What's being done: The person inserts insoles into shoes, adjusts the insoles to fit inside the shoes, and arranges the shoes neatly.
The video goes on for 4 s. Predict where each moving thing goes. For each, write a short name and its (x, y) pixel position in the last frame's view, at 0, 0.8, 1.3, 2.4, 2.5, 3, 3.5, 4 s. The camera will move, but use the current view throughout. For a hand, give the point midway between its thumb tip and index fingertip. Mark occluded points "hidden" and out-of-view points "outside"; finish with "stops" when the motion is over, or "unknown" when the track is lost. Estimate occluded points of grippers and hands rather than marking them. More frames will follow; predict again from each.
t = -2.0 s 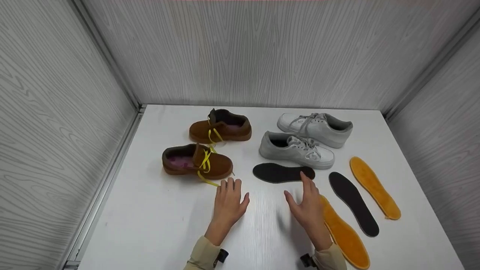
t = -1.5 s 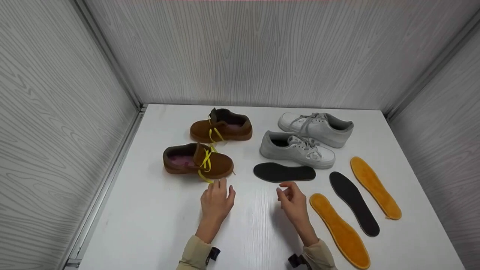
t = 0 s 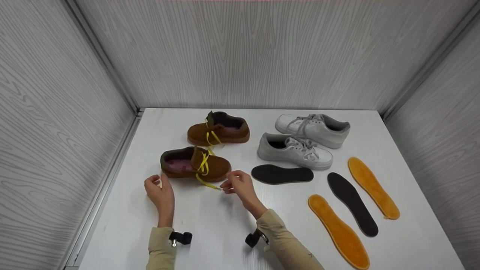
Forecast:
brown shoe with yellow laces: (196, 165) (195, 164) (196, 163) (201, 161) (203, 161) (211, 166) (226, 175) (238, 186)
left hand: (158, 172) (159, 155) (161, 156) (169, 167) (170, 169) (185, 177) (217, 203) (241, 220)
right hand: (223, 172) (199, 169) (196, 171) (211, 161) (212, 161) (223, 162) (239, 164) (252, 169)

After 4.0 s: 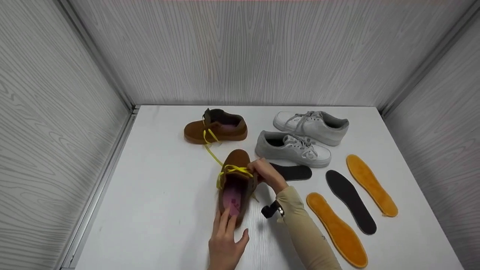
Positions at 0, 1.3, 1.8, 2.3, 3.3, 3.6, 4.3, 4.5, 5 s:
left hand: (239, 220) (239, 213) (239, 213) (239, 212) (238, 210) (237, 211) (244, 202) (250, 198) (254, 179)
right hand: (250, 168) (246, 171) (245, 169) (253, 166) (277, 169) (278, 170) (276, 172) (277, 170) (272, 168)

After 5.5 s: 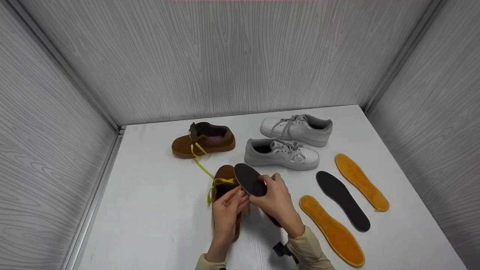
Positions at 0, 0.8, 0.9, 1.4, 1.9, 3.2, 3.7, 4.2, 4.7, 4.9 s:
black insole: (256, 187) (245, 214) (244, 215) (242, 220) (242, 220) (230, 219) (229, 214) (227, 213) (223, 224) (223, 222)
left hand: (239, 185) (228, 194) (228, 195) (228, 198) (220, 191) (216, 178) stops
right hand: (252, 184) (233, 199) (232, 199) (230, 203) (232, 202) (220, 210) (219, 214) (216, 203) (217, 194) (217, 192)

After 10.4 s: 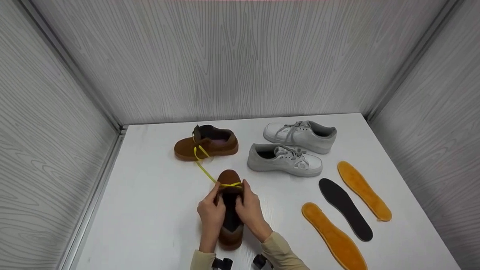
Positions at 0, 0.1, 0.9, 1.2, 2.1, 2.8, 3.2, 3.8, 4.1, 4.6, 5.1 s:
brown shoe with yellow laces: (230, 205) (230, 206) (229, 207) (229, 208) (198, 199) (177, 197) stops
left hand: (216, 184) (215, 185) (212, 193) (211, 198) (179, 190) (158, 187) (156, 187) (156, 186) stops
right hand: (238, 183) (238, 184) (235, 203) (236, 204) (206, 196) (185, 196) stops

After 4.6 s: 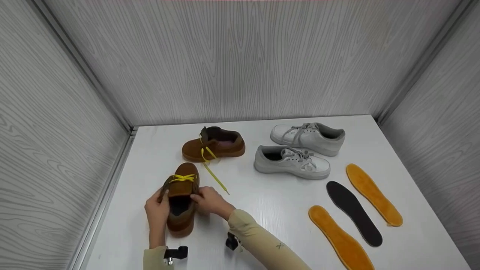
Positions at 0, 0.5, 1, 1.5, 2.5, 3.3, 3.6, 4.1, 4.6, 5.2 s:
left hand: (163, 184) (163, 182) (163, 181) (164, 180) (207, 148) (215, 141) (219, 143) (220, 144) (216, 143) (216, 145)
right hand: (191, 195) (191, 194) (191, 192) (191, 188) (228, 148) (237, 142) (239, 141) (236, 144) (242, 144) (241, 142)

